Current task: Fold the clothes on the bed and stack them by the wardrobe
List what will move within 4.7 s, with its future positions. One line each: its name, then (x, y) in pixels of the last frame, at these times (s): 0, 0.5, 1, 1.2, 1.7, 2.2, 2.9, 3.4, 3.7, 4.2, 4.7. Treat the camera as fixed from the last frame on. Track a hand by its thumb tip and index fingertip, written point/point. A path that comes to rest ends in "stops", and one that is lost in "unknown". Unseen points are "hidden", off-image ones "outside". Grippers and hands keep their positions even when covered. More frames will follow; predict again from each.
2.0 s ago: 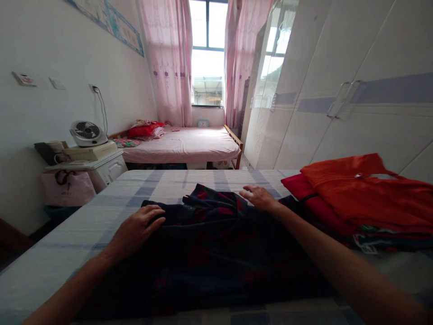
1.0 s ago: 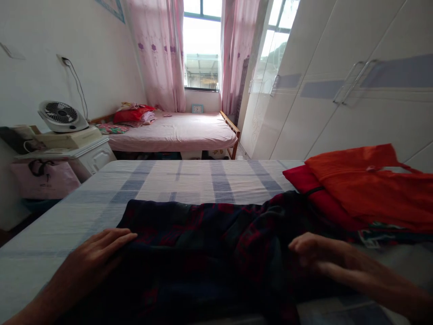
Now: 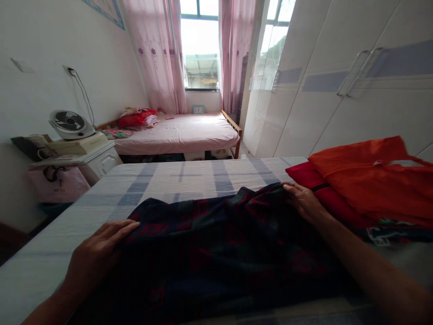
left hand: (127, 242)/(140, 227) (145, 212)/(149, 202) (143, 194)/(142, 198) (147, 203)/(147, 196) (144, 242)/(158, 240) (236, 203)/(231, 195) (191, 249)/(188, 228) (185, 249)/(177, 217) (178, 251)/(177, 225) (206, 249)/(210, 227) (205, 251)/(207, 228)
right hand: (286, 188)/(283, 185) (258, 199)/(261, 190) (257, 210)/(253, 210) (271, 212)/(261, 208) (293, 203)/(286, 203) (296, 214)/(281, 208) (289, 214)/(282, 209) (279, 190)/(284, 200) (278, 183)/(280, 189) (269, 244)/(269, 242) (329, 219)/(324, 214)

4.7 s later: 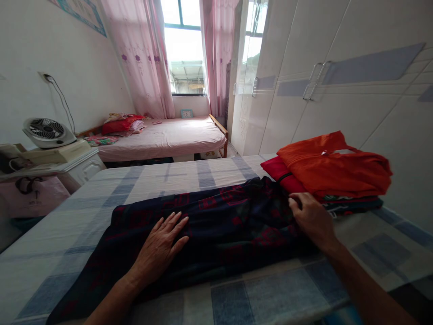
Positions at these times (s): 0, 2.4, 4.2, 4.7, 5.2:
dark plaid shirt: (203, 233) (156, 245) (366, 94) (337, 165) (337, 165)
left hand: (186, 237)/(189, 218) (126, 300)/(131, 286) (206, 225)/(212, 225) (206, 224)/(206, 220) (198, 226)/(200, 217)
right hand: (288, 200)/(286, 197) (190, 191)/(192, 193) (354, 103)/(356, 95) (283, 200)/(281, 196) (241, 206)/(236, 204)

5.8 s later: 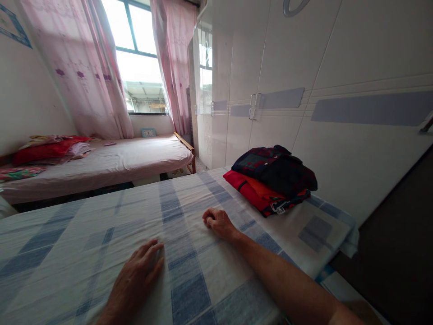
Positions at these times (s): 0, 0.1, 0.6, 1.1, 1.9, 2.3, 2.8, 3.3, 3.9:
right hand: (209, 221)/(203, 221) (209, 220)/(203, 220) (209, 221)/(203, 220) (209, 221)/(203, 220) (209, 220)/(203, 220) (209, 220)/(203, 220) (209, 220)/(203, 220) (213, 209)/(207, 206) (278, 173)/(279, 173)

